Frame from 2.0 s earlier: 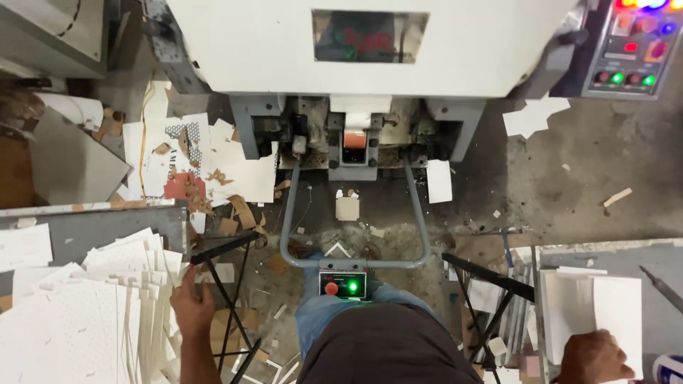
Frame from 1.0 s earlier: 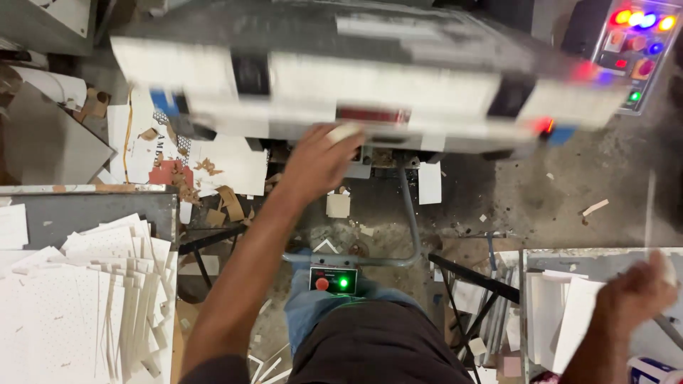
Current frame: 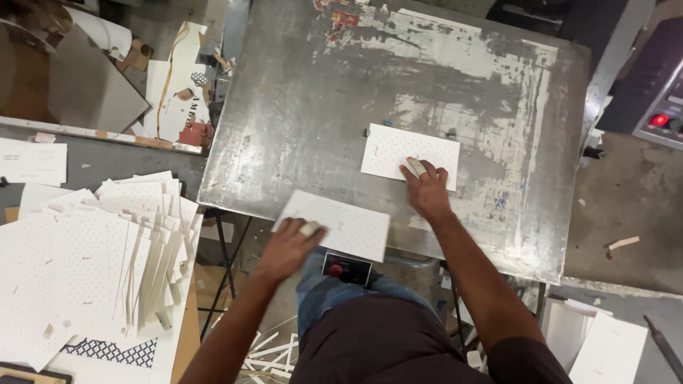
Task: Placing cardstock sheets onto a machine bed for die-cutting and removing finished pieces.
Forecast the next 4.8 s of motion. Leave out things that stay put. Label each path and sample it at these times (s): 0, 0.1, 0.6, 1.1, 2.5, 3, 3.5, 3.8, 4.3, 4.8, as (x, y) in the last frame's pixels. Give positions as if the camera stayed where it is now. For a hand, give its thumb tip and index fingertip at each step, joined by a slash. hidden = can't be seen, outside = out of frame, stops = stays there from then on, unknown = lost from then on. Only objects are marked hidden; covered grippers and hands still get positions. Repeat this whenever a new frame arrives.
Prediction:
white dotted cardstock sheet: (334, 225) (306, 218) (72, 259) (96, 264) (96, 264) (96, 264) (96, 264) (96, 264) hidden hidden
white dotted cardstock sheet: (410, 157) (409, 156) (412, 159) hidden hidden (419, 159) (351, 228) (249, 212) (102, 271) (100, 264)
white dotted cardstock sheet: (610, 352) (610, 352) (610, 352) (610, 352) (673, 363) (551, 172) (408, 156) (410, 155) (412, 135) hidden
left hand: (308, 242)/(323, 228) (278, 238)/(293, 221) (80, 299)/(76, 289) (137, 283)/(113, 279) (316, 199)/(327, 184) (404, 209)/(403, 171) (327, 246)/(340, 230) (224, 235)/(229, 215) (137, 295)/(112, 284) (169, 265)/(152, 256)
right hand: (409, 182)/(402, 168) (410, 183)/(402, 168) (399, 171)/(410, 146) (569, 240)/(583, 233) outside (551, 201)/(560, 194) (406, 181)/(401, 167) (407, 181)/(401, 164) (409, 161)/(416, 136) (550, 304)/(597, 310)

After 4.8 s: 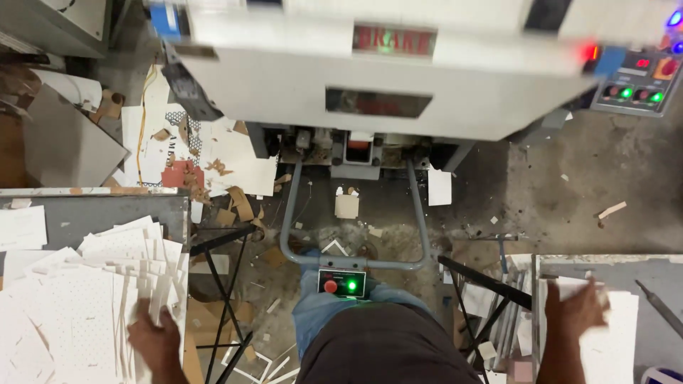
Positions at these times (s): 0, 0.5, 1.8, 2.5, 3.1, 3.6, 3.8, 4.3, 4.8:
white dotted cardstock sheet: hidden hidden (381, 176) (255, 243) (97, 315) (89, 318) stops
white dotted cardstock sheet: (610, 336) (623, 329) (431, 140) (370, 162) (383, 134) hidden hidden hidden hidden
white dotted cardstock sheet: hidden hidden (609, 331) (609, 331) (609, 331) (609, 331) (609, 331) (616, 334) (648, 365)
left hand: (163, 308)/(146, 302) (220, 273)/(213, 257) (390, 231)/(376, 192) (243, 264)/(252, 244) (140, 332)/(129, 332) (162, 310)/(141, 304) (201, 282)/(189, 269) (238, 263)/(232, 248) (318, 203)/(325, 188)
right hand: (547, 282)/(594, 280) (592, 346)/(593, 360) (446, 162)/(440, 152) (389, 184)/(376, 169) (392, 163)/(392, 131) (549, 282)/(599, 274) (557, 333)/(608, 343) (573, 342)/(586, 349) (628, 351)/(631, 354)

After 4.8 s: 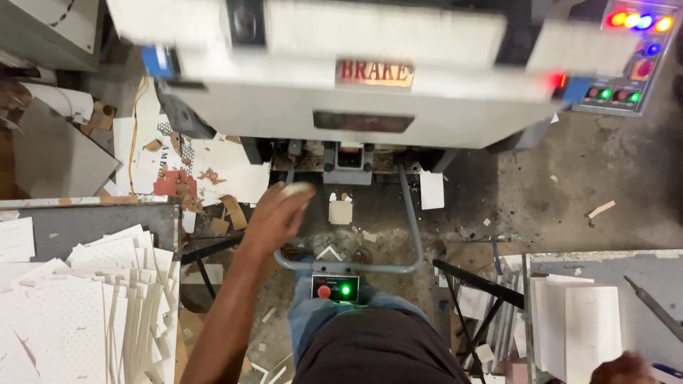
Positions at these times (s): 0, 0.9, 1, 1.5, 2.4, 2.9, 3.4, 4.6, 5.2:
white dotted cardstock sheet: hidden (336, 235) (326, 241) (66, 274) (61, 328) (61, 328) (61, 328) (61, 328) hidden
white dotted cardstock sheet: (623, 357) (365, 164) (361, 161) (358, 161) hidden hidden hidden (326, 247) (44, 314)
white dotted cardstock sheet: (590, 329) (590, 329) (590, 329) (590, 329) (590, 329) (596, 322) hidden (356, 161) (358, 164)
left hand: (304, 208)/(311, 192) (319, 268)/(329, 242) (306, 265)/(317, 245) (58, 329)/(64, 315) (152, 317)/(136, 308) (205, 277)/(198, 261) (251, 242)/(250, 226) (306, 266)/(318, 249) (51, 354)/(52, 345)
right hand: (613, 350)/(616, 353) (382, 194)/(372, 178) (379, 189)/(368, 176) (368, 193)/(365, 168) (539, 300)/(584, 302) (570, 344)/(571, 355) unknown

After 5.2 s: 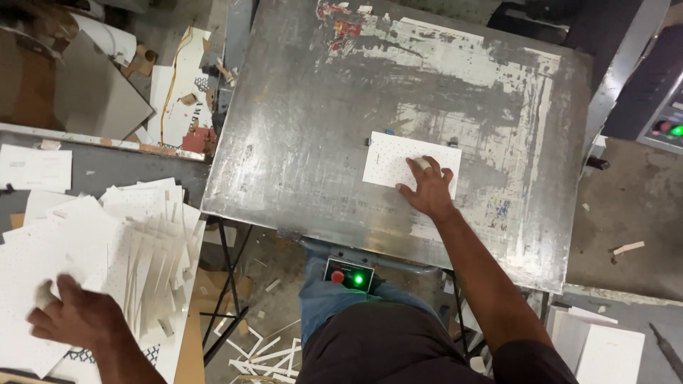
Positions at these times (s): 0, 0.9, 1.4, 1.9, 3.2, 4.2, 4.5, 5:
white dotted cardstock sheet: (80, 256) (85, 276) (85, 276) (85, 276) (85, 276) hidden hidden hidden
white dotted cardstock sheet: (412, 164) hidden hidden hidden (281, 229) (59, 283) stops
white dotted cardstock sheet: (613, 355) (613, 355) (632, 373) (629, 377) (413, 164) hidden hidden hidden
white dotted cardstock sheet: hidden hidden hidden hidden (615, 362) (615, 362) (615, 362) (613, 377)
left hand: (81, 293)/(82, 285) (214, 256)/(206, 239) (257, 248)/(255, 232) (337, 218)/(347, 202) (248, 245)/(255, 230) (199, 284)/(184, 271) (269, 280)/(266, 264) (275, 278)/(275, 260)
right hand: (400, 188)/(411, 160) (569, 370)/outside (593, 383)/outside outside (412, 189)/(404, 171) (553, 231)/(565, 227) (565, 346)/(614, 368) (561, 367)/(572, 377)

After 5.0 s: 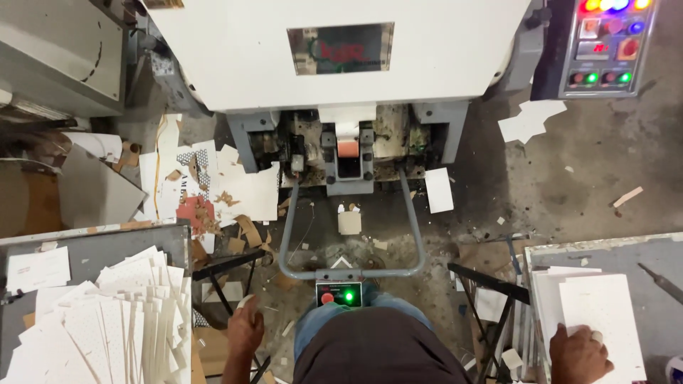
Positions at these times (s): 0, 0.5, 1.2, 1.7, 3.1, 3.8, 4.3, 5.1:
white dotted cardstock sheet: hidden hidden (343, 236) (298, 264) (55, 371) stops
white dotted cardstock sheet: (600, 320) (619, 293) (359, 186) (341, 178) hidden hidden (348, 129) (319, 257)
white dotted cardstock sheet: hidden (591, 317) (591, 317) (591, 317) (591, 317) (604, 327) (607, 267) (338, 178)
left hand: (259, 313)/(256, 295) (287, 245)/(294, 229) (340, 279)/(339, 248) (278, 283)/(287, 264) (213, 339)/(204, 326) (245, 290)/(243, 274) (335, 204)/(341, 181) (306, 275)/(315, 260)
right hand: (564, 328)/(579, 336) (629, 312)/(616, 311) (376, 210)/(361, 195) (352, 200)/(338, 186) (550, 313)/(606, 312) (584, 351)/(589, 354) (621, 306)/(619, 301) (370, 201)/(353, 188)

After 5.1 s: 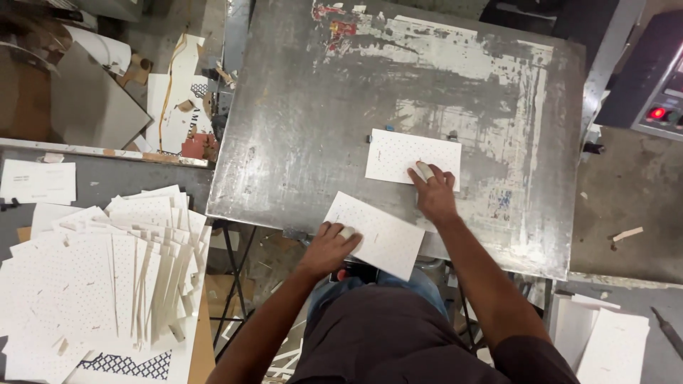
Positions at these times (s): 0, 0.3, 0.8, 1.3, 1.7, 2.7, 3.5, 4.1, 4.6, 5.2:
white dotted cardstock sheet: (372, 235) (302, 225) (117, 265) (107, 269) (107, 269) (107, 269) (107, 269) hidden hidden hidden
white dotted cardstock sheet: (413, 160) (415, 162) (426, 138) hidden hidden (449, 89) (358, 237) (96, 243) (116, 261) (103, 265)
white dotted cardstock sheet: (613, 348) (613, 348) (613, 348) (613, 348) (612, 368) (676, 263) (412, 164) (414, 165) (453, 59) hidden
left hand: (345, 247)/(357, 235) (273, 237)/(284, 217) (147, 290)/(130, 283) (158, 277)/(138, 276) (225, 256)/(218, 239) (407, 178)/(423, 156) (335, 262)/(346, 238) (94, 289)/(99, 278) (141, 314)/(132, 294) (167, 266)/(162, 248)
right hand: (424, 189)/(411, 171) (420, 187)/(411, 168) (412, 148)/(432, 122) (527, 213)/(547, 200) (561, 361)/(590, 374) (668, 308)/(668, 295) (415, 189)/(406, 174) (398, 186)/(408, 159) (497, 137)/(509, 125) (557, 361)/(584, 376)

